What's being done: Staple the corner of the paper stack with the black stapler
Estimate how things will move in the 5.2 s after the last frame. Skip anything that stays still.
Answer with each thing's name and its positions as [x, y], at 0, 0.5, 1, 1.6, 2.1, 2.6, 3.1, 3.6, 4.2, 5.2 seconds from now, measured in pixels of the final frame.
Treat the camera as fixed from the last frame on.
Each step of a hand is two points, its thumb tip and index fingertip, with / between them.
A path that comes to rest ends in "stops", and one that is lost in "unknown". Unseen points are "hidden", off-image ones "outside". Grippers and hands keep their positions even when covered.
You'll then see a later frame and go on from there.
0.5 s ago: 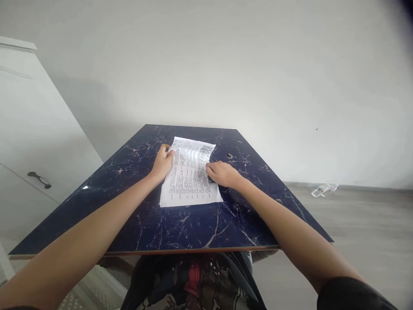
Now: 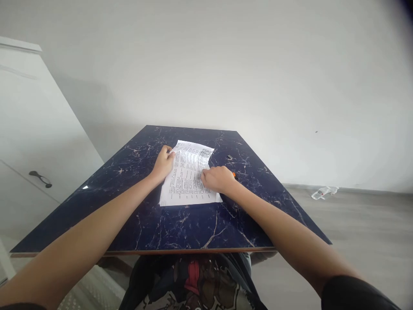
stack of printed white paper: [190, 175] [189, 181] [191, 182] [232, 187] [219, 185] [146, 189] [170, 188] [194, 188] stops
black stapler with orange button: [223, 180] [232, 175] [206, 185] [251, 194] [237, 190] [161, 191] [185, 193] [208, 194] [203, 176] [199, 169]
left hand: [174, 154]/[173, 154] [174, 165]/[169, 160] [176, 165]/[168, 157] [166, 154]/[162, 154] [118, 145]/[123, 147] [110, 146]/[114, 149] unknown
right hand: [200, 174]/[209, 182] [224, 178]/[229, 176] [200, 186]/[198, 178] [239, 161]/[237, 163] [202, 162]/[208, 153] [135, 164]/[146, 152] [165, 171]/[163, 164] [188, 164]/[185, 160] [205, 180]/[202, 173] [211, 167]/[204, 163]

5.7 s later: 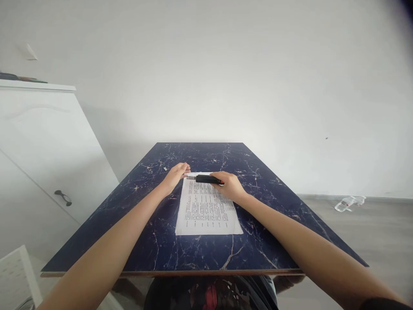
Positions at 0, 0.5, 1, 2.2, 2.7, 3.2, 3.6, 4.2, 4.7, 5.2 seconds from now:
left hand: [187, 163]/[191, 168] [194, 175]/[196, 177] [192, 178]/[192, 179] [189, 165]/[193, 167] [165, 176]/[169, 172] [169, 175]/[172, 175] [189, 173]/[188, 172] [194, 176]/[195, 175] [198, 185]/[198, 184] [197, 186]/[198, 185]
right hand: [214, 182]/[209, 178] [214, 182]/[204, 180] [220, 179]/[211, 176] [221, 170]/[220, 168] [242, 172]/[241, 173] [236, 169]/[231, 167] [226, 177]/[220, 178] [226, 180]/[219, 181] stops

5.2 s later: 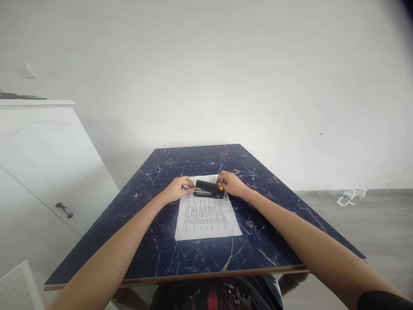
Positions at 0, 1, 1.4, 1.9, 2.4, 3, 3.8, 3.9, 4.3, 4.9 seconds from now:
stack of printed white paper: [206, 206] [206, 206] [206, 206] [206, 206] [206, 206] [206, 206] [196, 194] [195, 193] [190, 189] [185, 197]
black stapler with orange button: [209, 189] [209, 189] [209, 189] [208, 188] [209, 188] [206, 189] [237, 185] [237, 190] [231, 191] [226, 193]
left hand: [195, 190]/[196, 189] [191, 191]/[193, 190] [186, 192]/[188, 189] [191, 189]/[189, 189] [195, 188]/[195, 191] [192, 184]/[189, 182] [180, 175]/[181, 174] [179, 174]/[180, 172] [176, 170]/[176, 169] [178, 180]/[178, 181]
right hand: [224, 182]/[217, 186] [224, 182]/[217, 185] [223, 180]/[218, 183] [208, 187]/[205, 185] [205, 188]/[206, 189] [204, 192]/[203, 186] [234, 185]/[229, 184] [234, 191]/[227, 189] [231, 193]/[223, 192] [225, 197]/[221, 196]

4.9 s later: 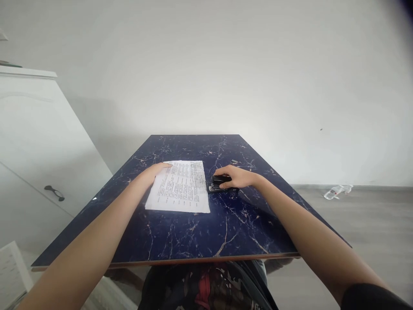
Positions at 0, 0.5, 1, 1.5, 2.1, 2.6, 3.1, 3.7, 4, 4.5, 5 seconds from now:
stack of printed white paper: [180, 185] [183, 180] [186, 172] [189, 186] [190, 186] [190, 186] [190, 186] [190, 186] [189, 187] [239, 194] [238, 191]
black stapler with orange button: [223, 183] [222, 183] [222, 182] [221, 181] [218, 180] [217, 181] [217, 184] [230, 174] [205, 187] [262, 202] [260, 198]
left hand: [174, 167]/[173, 168] [177, 170]/[180, 167] [178, 165]/[181, 164] [181, 166]/[174, 158] [206, 192]/[210, 182] [206, 193]/[211, 183] [206, 193]/[210, 185] [205, 189]/[208, 179] [186, 165]/[186, 168] [187, 168]/[188, 171] [175, 161]/[178, 164]
right hand: [222, 187]/[217, 185] [221, 187]/[217, 185] [219, 188]/[214, 186] [217, 186]/[213, 184] [207, 172]/[216, 180] [208, 171]/[214, 182] [205, 178]/[212, 182] [223, 172]/[225, 171] [199, 186]/[195, 180] [249, 198]/[243, 188] [227, 169]/[229, 159]

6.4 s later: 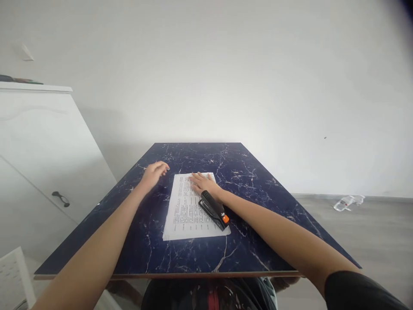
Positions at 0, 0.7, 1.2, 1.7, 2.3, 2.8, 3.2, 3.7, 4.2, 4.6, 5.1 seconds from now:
black stapler with orange button: [214, 210] [214, 185] [203, 187] [204, 189] [205, 186] [197, 184] [208, 185] [201, 185] [200, 185] [204, 192] [202, 190]
left hand: [166, 168]/[168, 170] [194, 196]/[196, 184] [191, 192]/[189, 188] [190, 190]/[190, 188] [178, 166]/[181, 165] [186, 174]/[186, 171] [180, 166]/[180, 168] [194, 180]/[192, 179] [181, 170]/[182, 172] [168, 174]/[172, 169] [173, 169]/[178, 170]
right hand: [192, 185]/[188, 178] [213, 190]/[209, 182] [205, 178]/[199, 176] [215, 182]/[202, 177] [203, 184]/[197, 176] [204, 185]/[191, 177] [207, 184]/[206, 182] [194, 183]/[190, 173] [206, 173]/[197, 172] [228, 169]/[229, 169] [199, 188]/[197, 175]

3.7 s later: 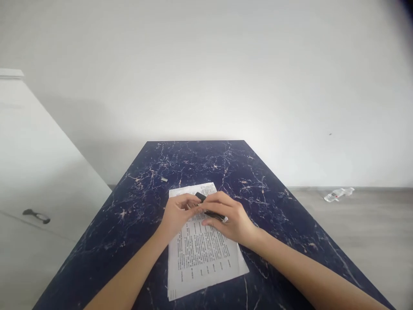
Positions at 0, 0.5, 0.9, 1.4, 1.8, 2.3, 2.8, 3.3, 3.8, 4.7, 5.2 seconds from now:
stack of printed white paper: [201, 236] [201, 236] [201, 236] [201, 236] [201, 236] [201, 236] [201, 236] [201, 236] [209, 235] [193, 217] [195, 217]
black stapler with orange button: [210, 209] [208, 208] [209, 207] [207, 204] [210, 203] [209, 203] [209, 204] [210, 208] [227, 190] [235, 203] [228, 206]
silver strip of staples: [164, 179] [164, 179] [169, 182] [176, 186] [194, 196] hidden hidden hidden hidden hidden hidden
left hand: [202, 207]/[200, 203] [186, 193]/[187, 194] [167, 189]/[171, 180] [174, 186]/[179, 186] [192, 199]/[200, 194] [195, 204]/[197, 203] [196, 206]/[199, 205] [195, 217]/[199, 202] [191, 198]/[182, 188] [179, 189]/[174, 187] [180, 190]/[175, 186]
right hand: [206, 221]/[201, 207] [217, 198]/[207, 197] [237, 180]/[237, 179] [208, 214]/[205, 196] [216, 210]/[211, 200] [216, 210]/[211, 200] [216, 210]/[210, 200] [216, 214]/[211, 206] [230, 194]/[226, 187] [237, 211]/[229, 204] [229, 214]/[222, 208]

